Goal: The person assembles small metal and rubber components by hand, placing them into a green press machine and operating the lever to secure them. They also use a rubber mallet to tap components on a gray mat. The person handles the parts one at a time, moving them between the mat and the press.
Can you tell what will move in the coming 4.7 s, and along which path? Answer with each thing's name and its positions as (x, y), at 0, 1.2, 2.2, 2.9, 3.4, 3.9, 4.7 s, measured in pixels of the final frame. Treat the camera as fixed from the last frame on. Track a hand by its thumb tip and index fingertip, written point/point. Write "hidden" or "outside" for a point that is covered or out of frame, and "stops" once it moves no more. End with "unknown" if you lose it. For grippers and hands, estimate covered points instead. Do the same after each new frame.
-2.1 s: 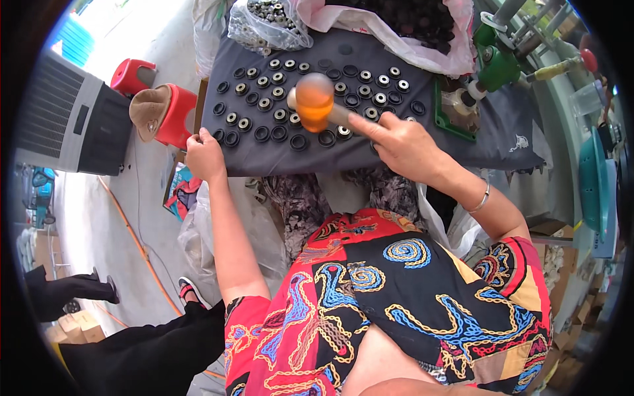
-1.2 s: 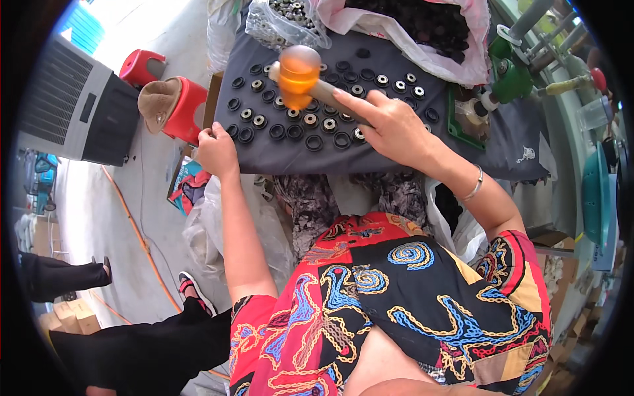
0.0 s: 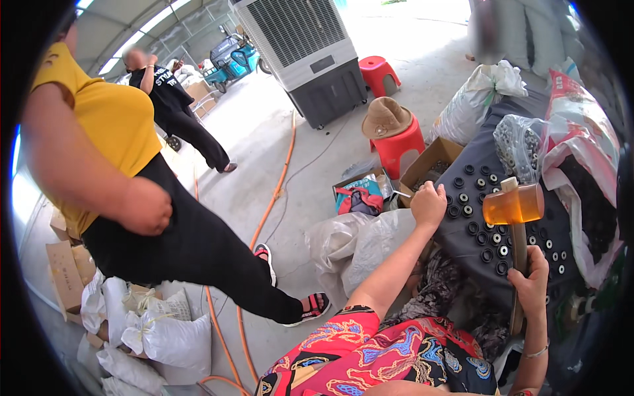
orange rubber mallet with wooden handle: (518, 231) (511, 228) (545, 269) (555, 277) (553, 281) (558, 278) (564, 248)
right hand: (512, 271)/(517, 254) (511, 257)/(518, 223) (535, 303)/(551, 268) (541, 310)/(561, 279) (542, 312)/(559, 281) (547, 306)/(564, 277) (557, 276)/(572, 249)

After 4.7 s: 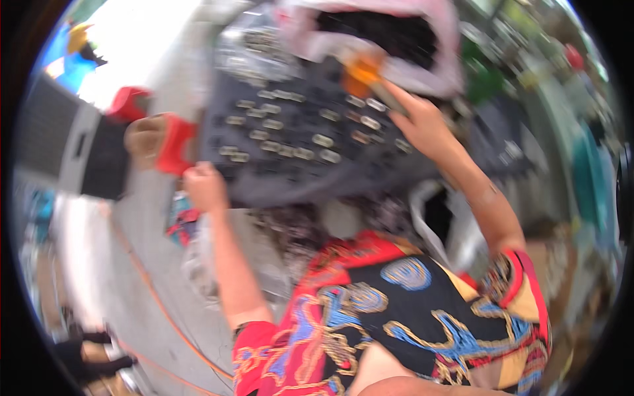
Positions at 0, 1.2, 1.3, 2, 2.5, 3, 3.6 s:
orange rubber mallet with wooden handle: (379, 90) (402, 88) (402, 98) (409, 87) (414, 114) (429, 116) (425, 153)
right hand: (396, 118)/(388, 84) (411, 114)/(408, 77) (412, 125)/(408, 89) (412, 116)/(410, 83) (421, 137)/(420, 104) (435, 147)/(438, 112) (436, 184)/(435, 147)

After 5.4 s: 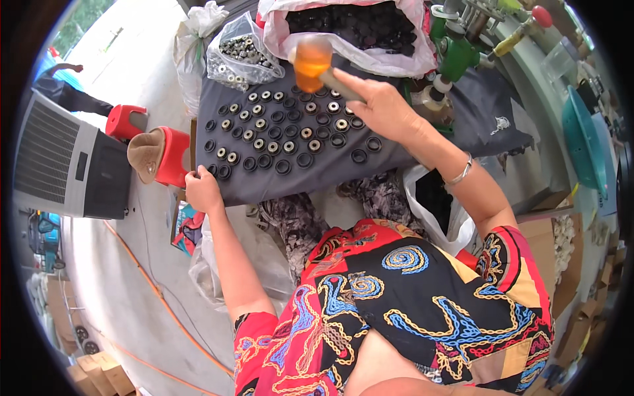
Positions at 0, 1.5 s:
orange rubber mallet with wooden handle: (332, 80) (492, 113)
left hand: (200, 168)/(196, 175) (194, 179)/(189, 171)
right hand: (352, 104)/(336, 70) (488, 135)/(495, 117)

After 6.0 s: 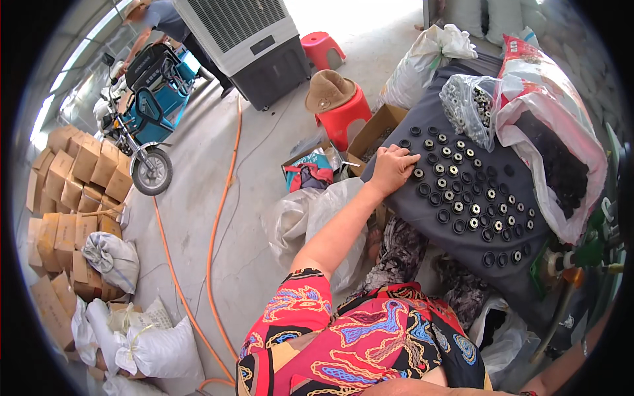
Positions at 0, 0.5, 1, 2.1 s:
left hand: (410, 167)/(417, 158) (411, 167)/(417, 158) (404, 160)/(412, 151) (550, 264)/(565, 231)

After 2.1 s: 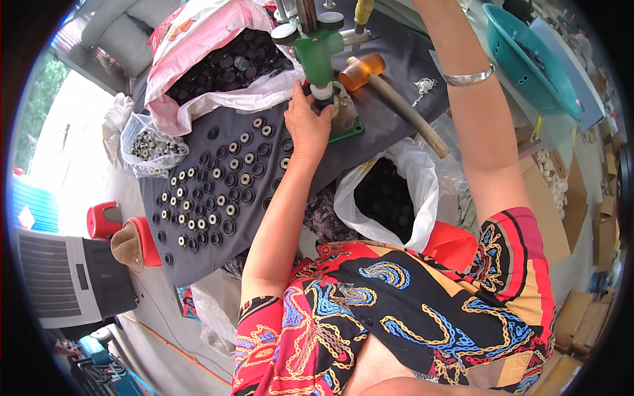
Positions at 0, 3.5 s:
press lever with yellow grip and red knob: (364, 10) outside
left hand: (329, 110)/(298, 82) (188, 238)/(178, 230)

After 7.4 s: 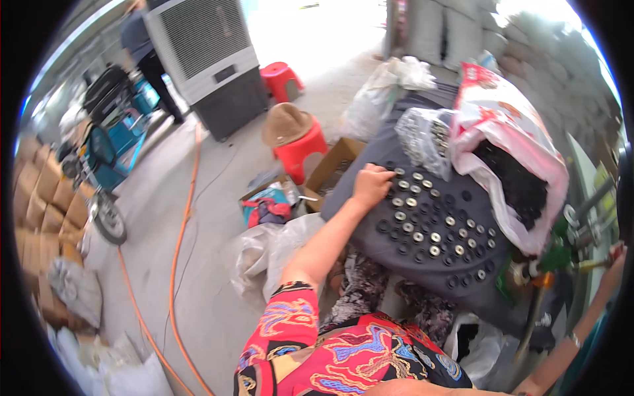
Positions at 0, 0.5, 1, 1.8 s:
left hand: (388, 183)/(392, 174) (389, 184)/(394, 174) (375, 170)/(380, 160) (517, 269)/(529, 246)

